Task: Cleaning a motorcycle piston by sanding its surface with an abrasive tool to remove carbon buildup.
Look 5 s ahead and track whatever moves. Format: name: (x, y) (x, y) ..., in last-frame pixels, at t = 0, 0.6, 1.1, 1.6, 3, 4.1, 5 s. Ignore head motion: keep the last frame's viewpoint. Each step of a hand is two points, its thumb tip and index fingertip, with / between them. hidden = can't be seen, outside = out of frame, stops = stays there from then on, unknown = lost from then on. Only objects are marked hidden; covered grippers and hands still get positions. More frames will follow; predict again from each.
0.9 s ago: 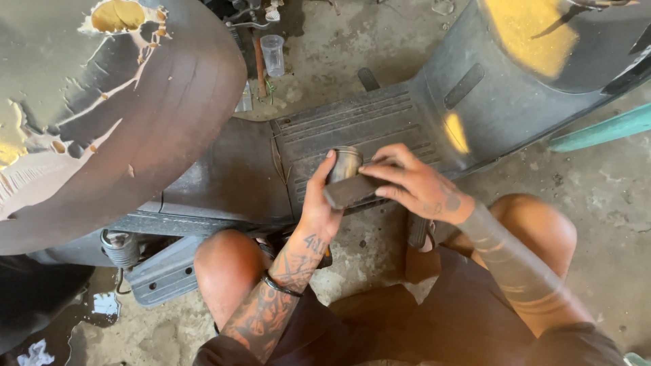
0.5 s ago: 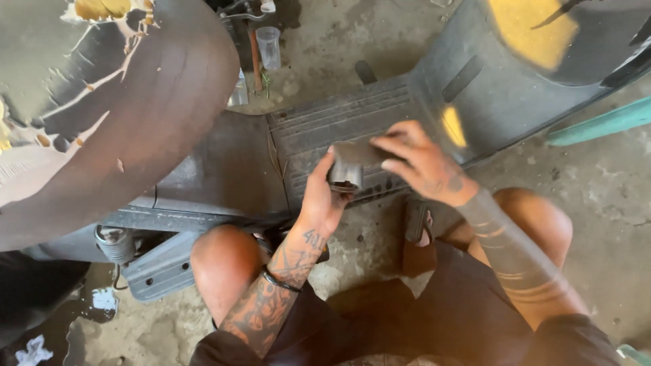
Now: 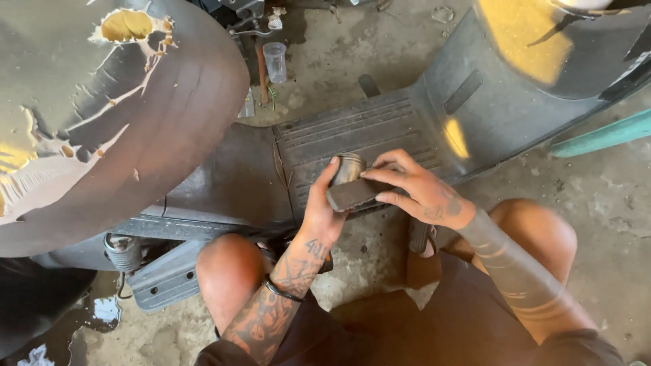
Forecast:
dark rectangular abrasive block: (361, 191) (362, 194) (373, 168) (375, 170) (362, 193) (364, 184) (361, 190)
right hand: (377, 197)/(363, 173) (378, 199)/(361, 176) (386, 179)/(374, 158) (391, 182)/(380, 158) (376, 197)/(361, 174) (382, 191)/(368, 167) (380, 196)/(370, 175)

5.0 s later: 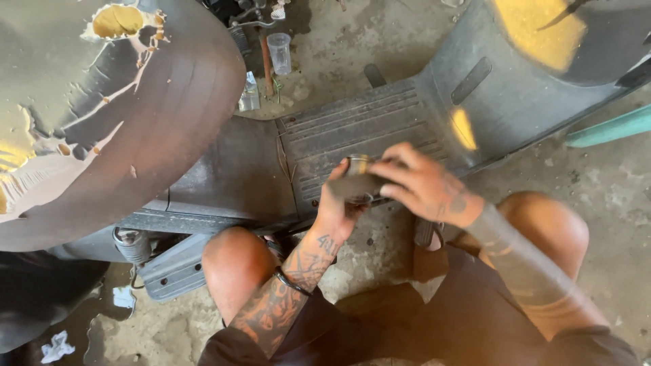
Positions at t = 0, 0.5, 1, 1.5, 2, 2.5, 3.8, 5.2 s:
metal motorcycle piston: (357, 179) (353, 176) (346, 168) (353, 174) stops
dark rectangular abrasive block: (363, 185) (378, 157) (359, 187) (365, 172) (375, 154) (359, 187) (374, 163) (365, 187)
left hand: (348, 152)/(364, 167) (341, 151)/(356, 165) (336, 146)/(350, 159) (344, 150)/(354, 164) (341, 157)/(354, 167) (342, 155)/(353, 164) (338, 156)/(353, 165) (344, 155)/(357, 167)
right hand: (383, 191)/(372, 170) (395, 171)/(387, 145) (377, 193)/(365, 167) (383, 182)/(375, 158) (396, 167)/(386, 143) (379, 193)/(365, 169) (388, 175)/(379, 152) (383, 196)/(368, 170)

